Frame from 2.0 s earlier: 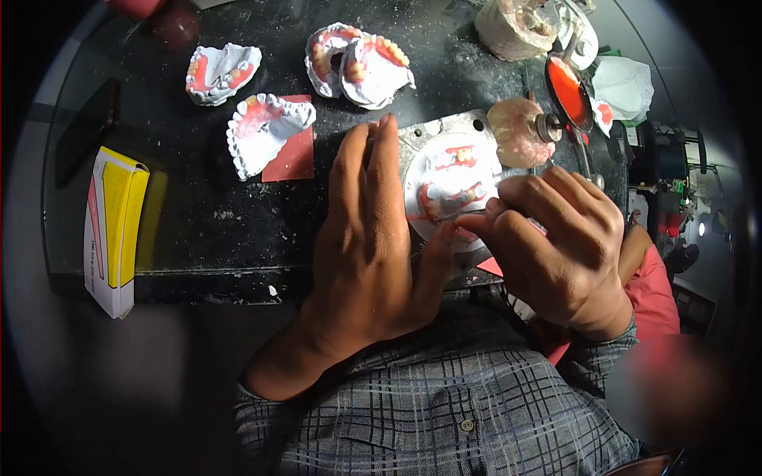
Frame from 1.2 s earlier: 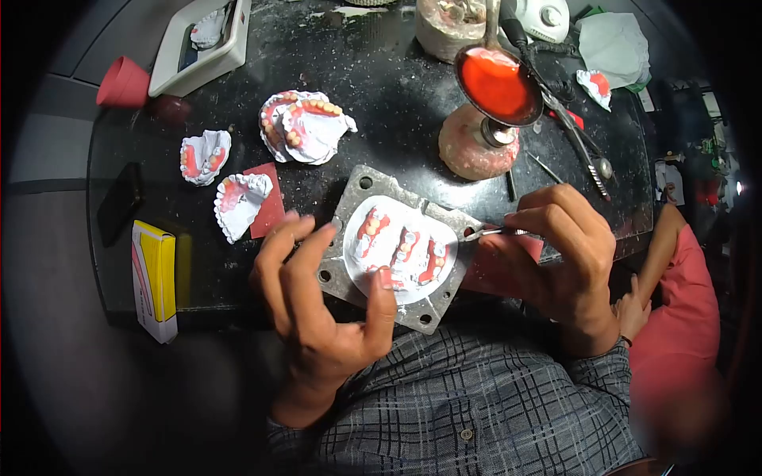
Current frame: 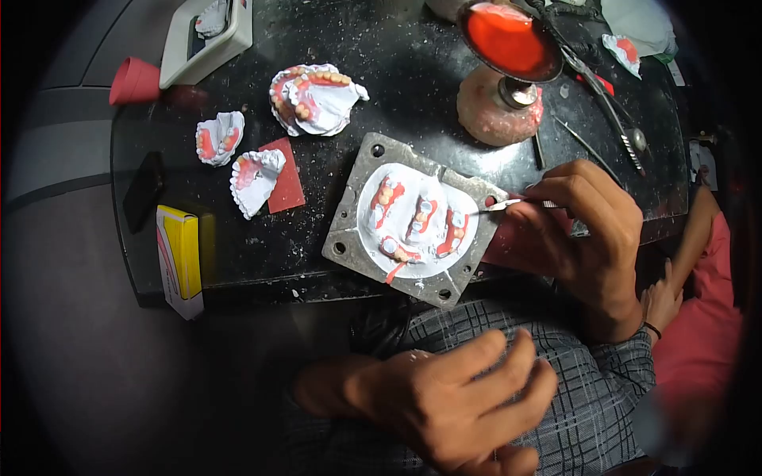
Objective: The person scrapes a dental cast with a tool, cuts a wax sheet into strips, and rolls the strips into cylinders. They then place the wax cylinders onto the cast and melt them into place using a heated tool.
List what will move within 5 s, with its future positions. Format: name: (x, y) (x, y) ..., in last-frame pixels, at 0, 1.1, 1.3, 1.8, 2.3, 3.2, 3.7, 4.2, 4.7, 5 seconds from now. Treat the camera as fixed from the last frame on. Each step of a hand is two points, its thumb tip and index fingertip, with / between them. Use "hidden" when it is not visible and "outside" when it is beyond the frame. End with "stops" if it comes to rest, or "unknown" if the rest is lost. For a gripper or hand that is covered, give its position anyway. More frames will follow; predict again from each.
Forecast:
metal dental flask with white plaster cast: (417, 220) (366, 194) (384, 208) (376, 211) (380, 205) (386, 206) (380, 205) (382, 203) (389, 212) (389, 221)
metal carving tool: (522, 200) (547, 196) (546, 190) (439, 233) (406, 227) (415, 226) (415, 226) (420, 219) (491, 222) (465, 195)
left hand: (531, 393)/(516, 402) (388, 225)/(290, 168) (422, 324)/(357, 252) (407, 254)/(294, 153) (386, 236)/(315, 160) (382, 229)/(335, 164) (377, 228)/(320, 162) (369, 229)/(321, 171) (408, 269)/(381, 254) (438, 251)/(363, 180)
right hand: (518, 204)/(538, 193) (541, 195)/(556, 199) (544, 190)/(558, 193) (446, 248)/(458, 236) (416, 247)/(418, 231) (427, 255)/(425, 241) (418, 240)/(420, 228) (419, 230)/(437, 218) (493, 223)/(514, 219) (480, 194)/(489, 189)

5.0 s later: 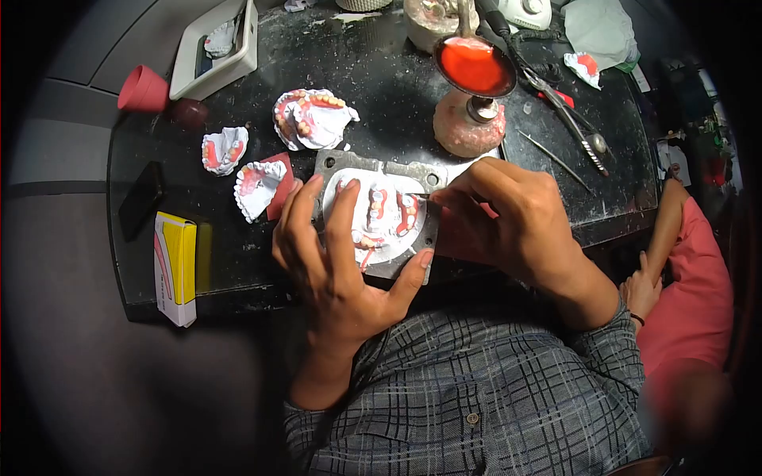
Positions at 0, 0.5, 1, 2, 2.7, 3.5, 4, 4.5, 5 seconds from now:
metal carving tool: (441, 196) (440, 197) (443, 201) (435, 210) (437, 209) (491, 199) (449, 196) (465, 215) (423, 228)
left hand: (419, 246)/(355, 182) (426, 250)/(356, 173) (419, 249)/(353, 171) (419, 255)/(356, 169) (417, 256)/(361, 169) (412, 269)/(358, 173) (442, 258)/(347, 168) (318, 261)/(292, 206) (402, 253)/(360, 164)
right hand: (453, 195)/(460, 190) (438, 200)/(472, 196) (444, 202)/(470, 200) (438, 208)/(471, 206) (435, 211)/(470, 206) (485, 200)/(499, 193) (449, 203)/(462, 184) (465, 221)/(479, 204) (429, 235)/(449, 223)

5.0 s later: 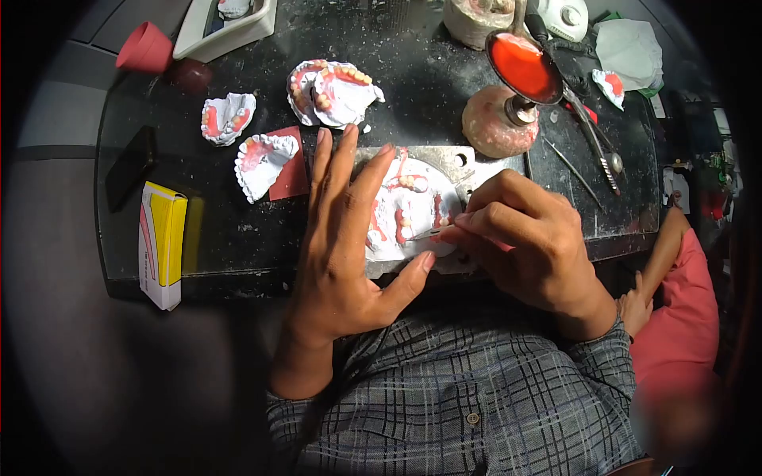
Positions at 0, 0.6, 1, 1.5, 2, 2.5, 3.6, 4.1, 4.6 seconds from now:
metal dental flask with white plaster cast: (410, 211) (406, 209) (403, 209) (403, 208) (404, 208) (407, 203) (390, 208) stops
metal carving tool: (448, 228) (447, 228) (446, 225) (446, 225) (447, 224) (490, 210) (436, 185) (432, 182) (433, 192)
left hand: (420, 251)/(390, 150) (414, 232)/(384, 157) (410, 228)/(386, 160) (417, 227)/(383, 160) (420, 229)/(385, 162) (396, 270)/(352, 221) (414, 236)/(339, 153) (413, 238)/(348, 146) (410, 234)/(347, 142)
right hand: (453, 236)/(477, 226) (457, 246)/(463, 228) (456, 248)/(463, 230) (466, 255)/(459, 229) (464, 257)/(460, 228) (496, 219)/(521, 215) (444, 191)/(467, 184) (432, 189)/(461, 185) (438, 198)/(463, 186)

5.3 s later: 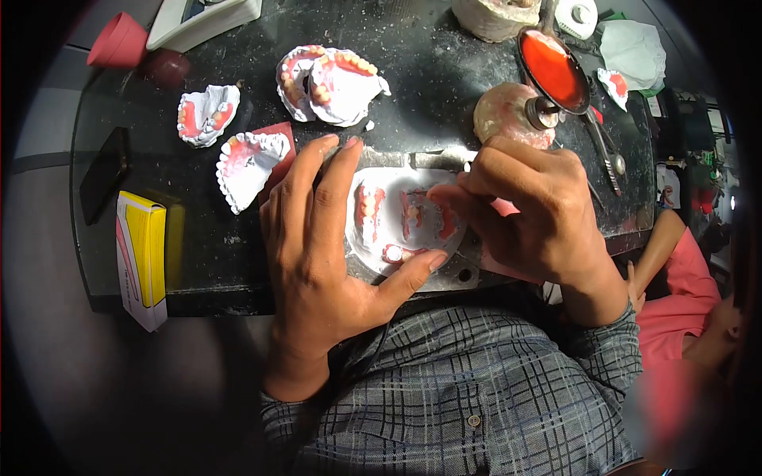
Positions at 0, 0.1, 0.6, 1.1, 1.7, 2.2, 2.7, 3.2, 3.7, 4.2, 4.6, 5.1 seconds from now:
metal carving tool: (448, 188) (448, 189) (463, 197) (482, 222) (453, 223) (456, 218) (455, 212) (458, 217) (456, 214) (455, 216) (454, 211) (492, 215)
left hand: (422, 246)/(353, 142) (421, 246)/(353, 143) (422, 249)/(353, 142) (433, 275)/(345, 166) (431, 263)/(347, 175) (433, 262)/(353, 176) (433, 263)/(354, 176) (421, 275)/(360, 160) (418, 280)/(368, 160) (419, 276)/(370, 161) (419, 274)/(367, 161) (423, 276)/(363, 158)
right hand: (452, 199)/(482, 189) (453, 203)/(480, 191) (458, 207)/(496, 202) (480, 235)/(513, 215) (455, 233)/(486, 232) (457, 225)/(488, 224) (460, 225)/(489, 221) (451, 231)/(491, 220) (451, 223)/(485, 222) (449, 228)/(486, 223) (451, 221)/(484, 221) (481, 221)/(517, 200)

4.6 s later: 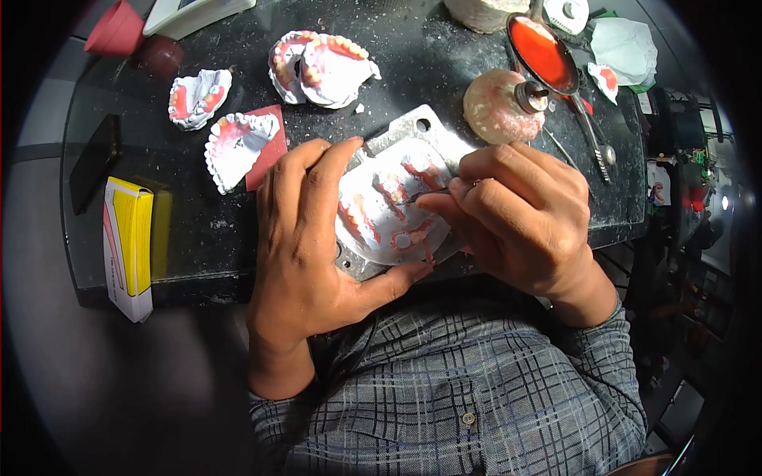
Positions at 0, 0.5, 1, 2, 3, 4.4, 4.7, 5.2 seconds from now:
metal dental flask with white plaster cast: (393, 201) (391, 199) (386, 203) (404, 210) (402, 213) (391, 243) (391, 251) (416, 200)
metal carving tool: (443, 190) (481, 193) (510, 191) (480, 197) (479, 207) (519, 194) (499, 192) (481, 185)
left hand: (408, 258)/(355, 140) (411, 260)/(350, 137) (413, 280)/(392, 172) (455, 233)/(393, 126) (435, 224)/(421, 117) (400, 298)/(319, 200) (379, 314)/(345, 192) (449, 325)/(362, 223)
right hand: (440, 202)/(473, 199) (470, 200)/(506, 176) (501, 190)/(531, 176) (480, 210)/(509, 189) (473, 220)/(503, 210) (510, 196)/(543, 192) (491, 199)/(524, 188) (476, 187)/(511, 180)

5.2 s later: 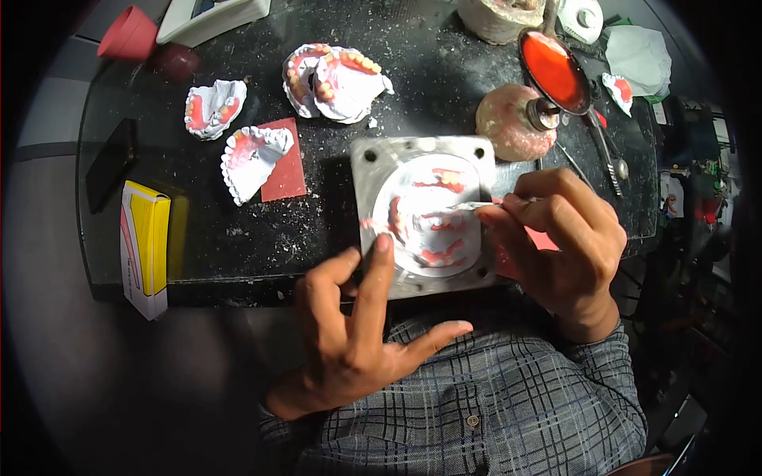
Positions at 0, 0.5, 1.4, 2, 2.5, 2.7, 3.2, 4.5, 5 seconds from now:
metal dental flask with white plaster cast: (429, 215) (420, 215) (416, 209) (420, 214) (423, 208) (423, 208) (413, 219) stops
metal carving tool: (491, 206) (448, 229) (441, 214) (443, 213) (510, 197) (509, 202) (476, 225) (473, 219) (475, 213)
left hand: (455, 334)/(376, 237) (438, 263)/(359, 172) (422, 236)/(381, 143) (417, 238)/(383, 144) (378, 199)/(368, 146) (379, 199)/(366, 149) (404, 244)/(340, 158) (439, 264)/(381, 162) (439, 266)/(382, 161)
right hand: (486, 207)/(519, 203) (452, 239)/(485, 233) (436, 224)/(471, 219) (438, 224)/(466, 223) (499, 199)/(535, 196) (498, 205)/(535, 203) (480, 228)/(513, 222) (470, 228)/(511, 227) (474, 218)/(514, 223)

